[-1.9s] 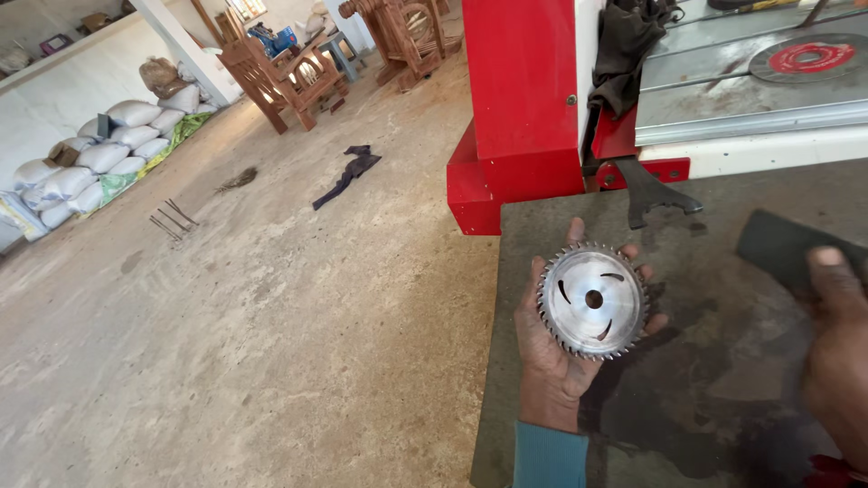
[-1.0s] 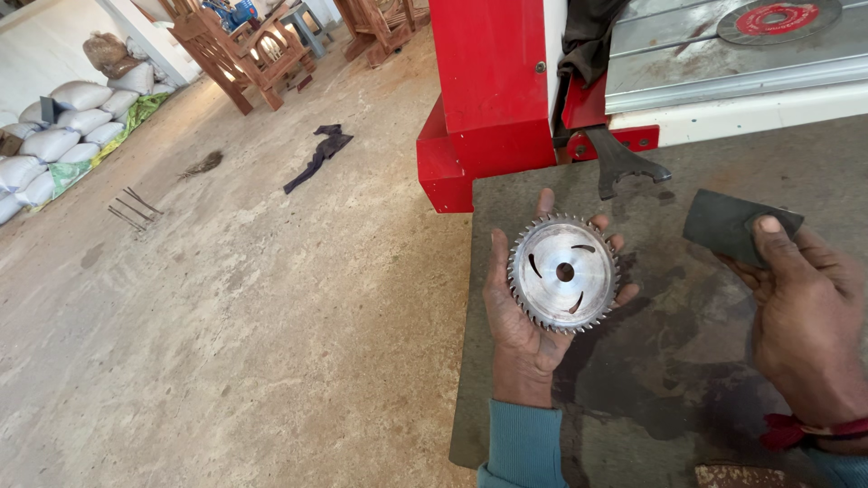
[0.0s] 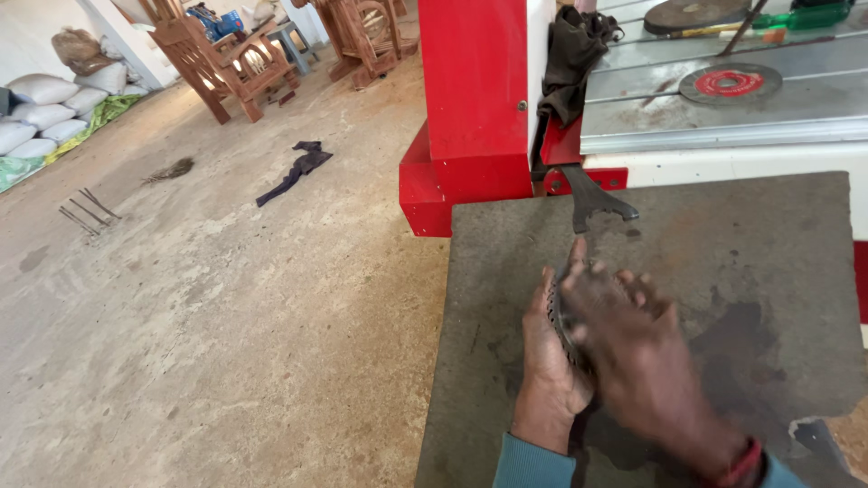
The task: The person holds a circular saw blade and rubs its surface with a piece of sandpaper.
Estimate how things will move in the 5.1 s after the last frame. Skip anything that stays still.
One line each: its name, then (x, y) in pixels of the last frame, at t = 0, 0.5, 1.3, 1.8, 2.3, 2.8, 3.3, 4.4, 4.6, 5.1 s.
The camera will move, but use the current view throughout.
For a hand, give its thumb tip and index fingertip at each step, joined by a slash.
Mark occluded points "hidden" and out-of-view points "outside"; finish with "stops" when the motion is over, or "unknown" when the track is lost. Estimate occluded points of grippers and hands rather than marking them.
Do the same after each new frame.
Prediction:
silver circular saw blade: (572, 319) (589, 314) (579, 320) (597, 307) (588, 303) (571, 310) (573, 313) (565, 293) (575, 300) (567, 307)
dark sandpaper piece: (586, 294) (556, 313) (583, 290) (561, 311) (556, 309) (569, 288) (579, 271) (570, 274) (628, 270) (647, 303)
left hand: (543, 272)/(585, 244) (540, 277)/(586, 254) (545, 281)/(592, 268) (551, 276)/(582, 261) (542, 275)/(584, 249) (532, 278)/(581, 265) (539, 270)/(575, 234) (515, 279)/(552, 239) (512, 282)/(550, 240) (504, 279)/(554, 240)
right hand: (580, 332)/(574, 284) (570, 344)/(555, 302) (597, 318)/(575, 285) (574, 344)/(560, 304) (569, 353)/(544, 306) (586, 326)/(553, 295) (587, 303)/(563, 254) (577, 317)/(556, 268) (625, 289)/(611, 250) (639, 290)/(654, 259)

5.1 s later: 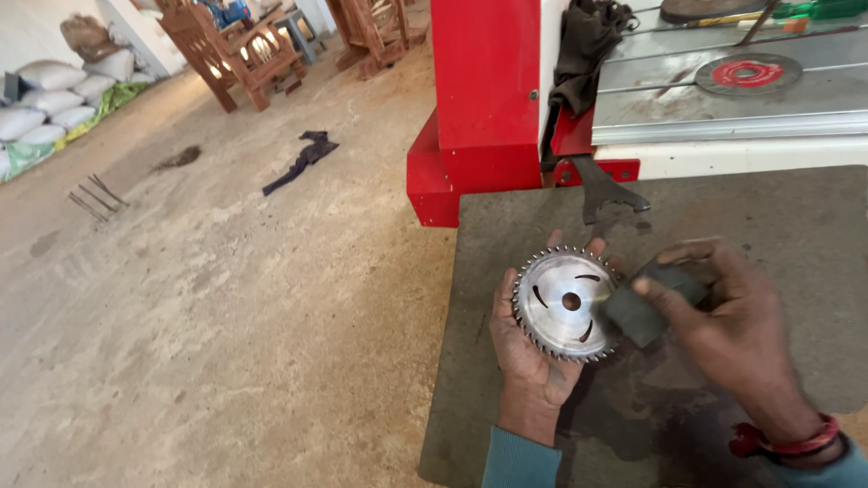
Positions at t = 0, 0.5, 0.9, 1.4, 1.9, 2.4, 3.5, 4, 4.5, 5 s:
silver circular saw blade: (570, 302) (549, 307) (546, 303) (563, 308) (558, 302) (555, 301) (555, 300) (561, 300) (577, 308) (595, 315)
dark sandpaper piece: (651, 302) (670, 287) (676, 305) (651, 305) (627, 345) (645, 283) (584, 317) (646, 289) (595, 309) (611, 293)
left hand: (508, 271)/(561, 234) (490, 291)/(524, 244) (471, 288)/(526, 237) (507, 304)/(536, 233) (506, 304)/(521, 233) (497, 297)/(520, 230) (505, 286)/(542, 242) (506, 285)/(553, 239) (532, 287)/(573, 237) (551, 279)/(596, 245)
right hand: (644, 289)/(660, 258) (687, 297)/(677, 271) (684, 301)/(693, 255) (636, 290)/(654, 292) (606, 329)/(620, 325) (631, 272)/(656, 276) (593, 317)/(591, 299) (654, 292)/(647, 263) (601, 334)/(590, 297) (609, 300)/(599, 274)

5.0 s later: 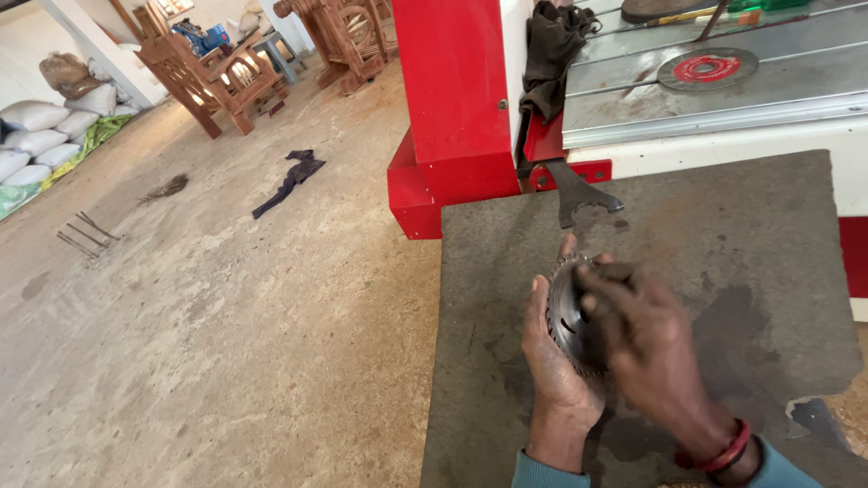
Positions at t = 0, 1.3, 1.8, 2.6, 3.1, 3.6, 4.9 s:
silver circular saw blade: (580, 314) (567, 316) (560, 323) (570, 309) (568, 311) (572, 310) (541, 298)
dark sandpaper piece: (594, 290) (572, 290) (565, 292) (552, 329) (578, 277) (582, 267) (518, 346)
left hand: (533, 283)/(574, 243) (516, 287)/(560, 243) (522, 292)/(564, 250) (514, 288)/(557, 238) (524, 290)/(560, 245) (528, 284)/(562, 240) (480, 276)/(507, 226)
right hand: (593, 297)/(581, 272) (599, 320)/(559, 287) (584, 326)/(553, 280) (564, 357)/(533, 314) (583, 298)/(568, 261) (588, 292)/(571, 250) (548, 388)/(503, 349)

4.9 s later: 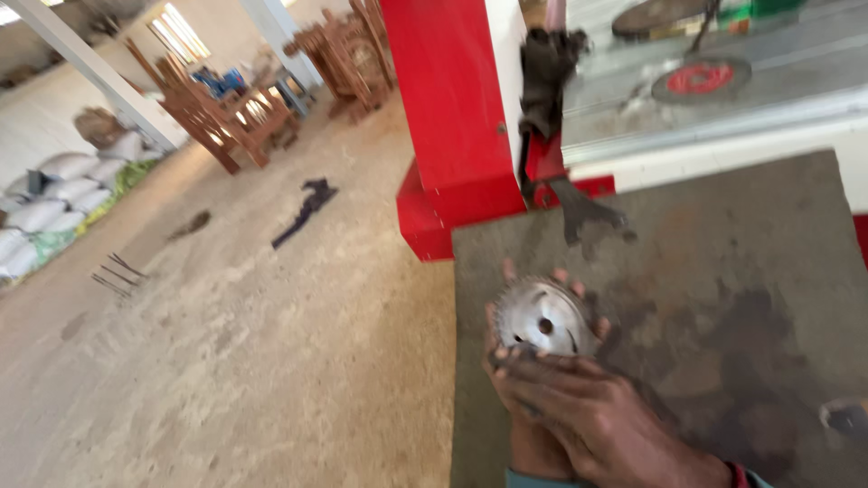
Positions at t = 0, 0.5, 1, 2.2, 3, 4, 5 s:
silver circular saw blade: (545, 327) (549, 323) (594, 353) (605, 243) (607, 245) (599, 240) (594, 238)
dark sandpaper piece: (526, 377) (550, 334) (629, 296) (661, 224) (650, 211) (665, 221) (676, 225)
left hand: (484, 307)/(508, 257) (492, 302)/(516, 250) (519, 317)/(574, 275) (606, 208)/(565, 200) (661, 265)/(600, 208) (633, 267)/(598, 194) (586, 272)/(603, 207)
right hand: (559, 419)/(510, 381) (570, 362)/(541, 320) (639, 330)/(618, 298) (649, 214)/(650, 203) (634, 197)/(665, 215) (643, 211)/(656, 217) (732, 248)/(647, 214)

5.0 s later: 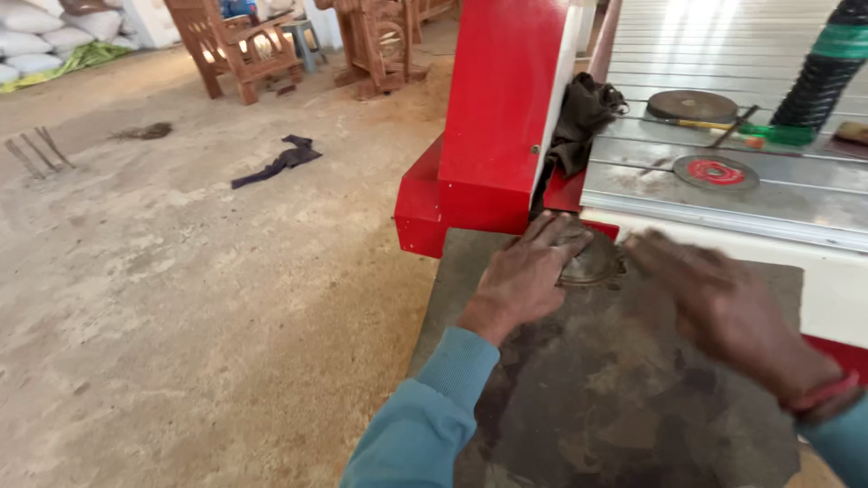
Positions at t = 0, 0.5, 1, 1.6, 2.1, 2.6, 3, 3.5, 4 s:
silver circular saw blade: (583, 258) (583, 258) (583, 258) (571, 227) (559, 264) (558, 274) (537, 274) stops
dark sandpaper piece: (648, 264) (609, 275) (655, 249) (734, 240) (605, 292) (596, 288) (604, 287) (588, 286) (576, 285)
left hand: (554, 287)/(588, 232) (537, 271)/(586, 224) (595, 300)/(598, 235) (585, 239)/(550, 204) (533, 265)/(513, 249) (502, 258)/(547, 232) (474, 248)/(524, 218) (482, 270)/(516, 218) (477, 271)/(518, 226)
right hand: (687, 300)/(629, 246) (659, 314)/(600, 263) (689, 289)/(623, 233) (742, 241)/(750, 195) (608, 278)/(601, 265) (591, 278)/(594, 254) (618, 277)/(626, 259) (594, 315)/(599, 271) (595, 314)/(590, 271)

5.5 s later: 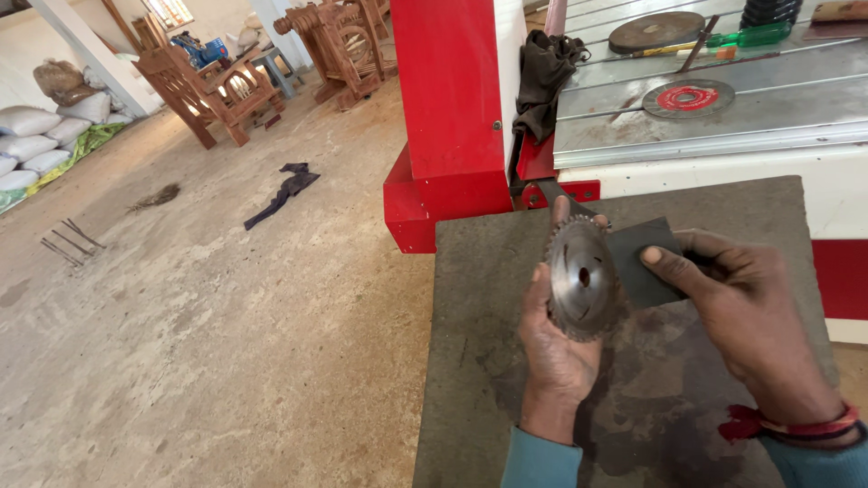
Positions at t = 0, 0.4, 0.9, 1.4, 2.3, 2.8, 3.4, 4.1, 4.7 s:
silver circular saw blade: (583, 278) (579, 274) (575, 269) (578, 279) (584, 286) (567, 293) (551, 276) (547, 290) (516, 281)
dark sandpaper piece: (647, 264) (599, 254) (564, 289) (602, 301) (597, 222) (562, 262) (526, 339) (511, 278) (519, 350)
left hand: (540, 270)/(559, 209) (574, 286)/(573, 211) (525, 246)/(550, 199) (521, 254)/(552, 208) (531, 258)/(564, 230) (527, 255)/(551, 212) (493, 245)/(518, 194) (500, 254)/(529, 210) (460, 254)/(486, 215)
right hand: (653, 257)/(645, 242) (602, 274)/(600, 243) (569, 323)/(552, 287) (610, 316)/(586, 296) (615, 253)/(595, 217) (586, 283)/(554, 250) (570, 368)/(531, 338) (543, 290)/(511, 266) (585, 383)/(531, 352)

